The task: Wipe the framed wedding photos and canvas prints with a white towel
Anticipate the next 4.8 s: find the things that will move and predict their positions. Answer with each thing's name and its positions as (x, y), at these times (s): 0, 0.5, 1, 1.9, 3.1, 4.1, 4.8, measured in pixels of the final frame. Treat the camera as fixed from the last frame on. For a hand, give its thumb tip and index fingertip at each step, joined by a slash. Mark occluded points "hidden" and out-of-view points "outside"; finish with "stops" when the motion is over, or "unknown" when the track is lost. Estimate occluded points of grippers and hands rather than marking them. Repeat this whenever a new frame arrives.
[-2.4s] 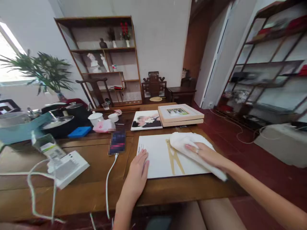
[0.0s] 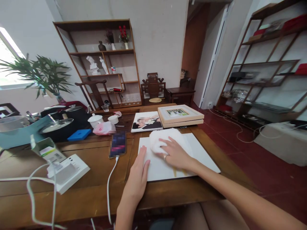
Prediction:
white towel: (167, 142) (169, 160) (149, 140) (175, 136) (196, 150) (201, 160) (174, 158)
left hand: (148, 162)/(147, 148) (150, 163)/(152, 154) stops
right hand: (158, 153)/(156, 152) (173, 174)/(168, 171) (141, 148)/(141, 148) (167, 137)/(166, 138) (197, 150)/(195, 150) (200, 160)/(197, 161) (176, 181)/(172, 181)

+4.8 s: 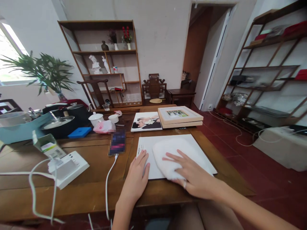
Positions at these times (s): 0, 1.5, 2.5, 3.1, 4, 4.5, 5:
white towel: (173, 157) (168, 139) (158, 141) (179, 139) (189, 143) (202, 161) (190, 159)
right hand: (173, 180)/(170, 180) (159, 146)/(159, 144) (149, 143)/(150, 146) (175, 134)/(176, 141) (187, 142)/(187, 147) (198, 166)/(194, 165) unknown

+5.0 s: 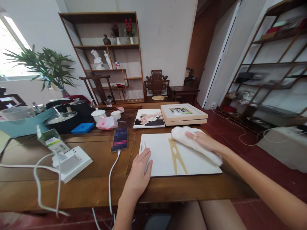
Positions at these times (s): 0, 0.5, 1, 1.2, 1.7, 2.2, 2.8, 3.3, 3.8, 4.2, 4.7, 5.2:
white towel: (195, 158) (183, 156) (175, 138) (173, 136) (182, 165) (168, 139) (170, 143) (174, 173) (156, 138) (184, 136) (211, 165) (190, 137)

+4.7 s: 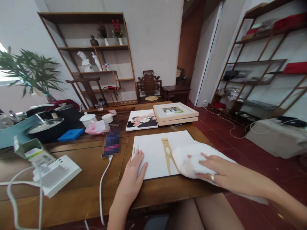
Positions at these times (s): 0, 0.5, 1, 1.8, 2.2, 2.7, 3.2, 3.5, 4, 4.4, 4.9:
white towel: (201, 162) (182, 135) (201, 165) (173, 155) (167, 145) (172, 158) (165, 140) (163, 141) (164, 152) (149, 139) (180, 136)
left hand: (146, 164)/(145, 153) (147, 164)/(146, 154) (146, 165)/(147, 155) (146, 164)/(147, 155) (146, 164)/(148, 155) (145, 164)/(147, 155) (144, 164)/(147, 155) (143, 162)/(141, 149) (145, 164)/(147, 153) (145, 164)/(147, 154) (145, 165)/(148, 155)
right hand: (198, 171)/(193, 170) (174, 139)/(170, 138) (203, 180)/(192, 172) (179, 178)/(167, 177) (163, 156)/(159, 152) (171, 174)/(160, 171) (159, 147)/(157, 145) (158, 154)/(152, 150) (166, 166)/(164, 163) (138, 146)/(141, 148) (175, 137)/(172, 136)

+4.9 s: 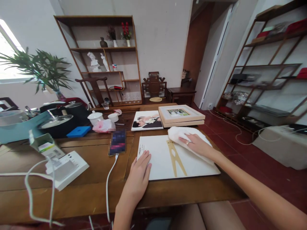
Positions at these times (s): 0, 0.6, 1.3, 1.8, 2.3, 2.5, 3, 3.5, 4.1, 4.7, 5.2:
white towel: (186, 139) (204, 158) (201, 159) (186, 140) (186, 165) (184, 165) (172, 138) (173, 163) (159, 146) (169, 143) (163, 139)
left hand: (150, 165)/(154, 156) (151, 165)/(154, 156) (151, 165)/(154, 156) (150, 164)/(153, 156) (150, 165)/(153, 156) (150, 165)/(153, 156) (150, 164)/(153, 156) (150, 165)/(154, 156) (149, 162)/(147, 146) (151, 165)/(154, 155) (151, 165)/(153, 155)
right hand: (181, 139)/(178, 138) (198, 161)/(197, 162) (196, 166)/(190, 159) (183, 150)/(175, 144) (205, 192)/(185, 191) (203, 187)/(186, 189) (163, 149)/(159, 146) (180, 185)/(173, 181) (163, 165)/(155, 164) (163, 148)/(162, 146) (155, 141)/(155, 141)

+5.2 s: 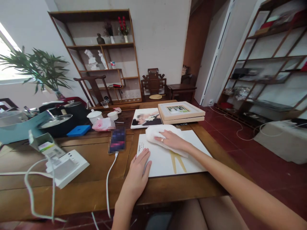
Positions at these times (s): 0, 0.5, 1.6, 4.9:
white towel: (162, 136) (195, 141) (160, 154) (199, 141)
large wedding photo print with white back and stand: (174, 153) (174, 153) (174, 153) (147, 168)
left hand: (150, 162)/(153, 153) (150, 162)/(152, 153) (138, 157)/(139, 149) unknown
right hand: (155, 138)/(155, 138) (190, 148)/(188, 145) (161, 171)/(155, 173) (192, 147)/(188, 144)

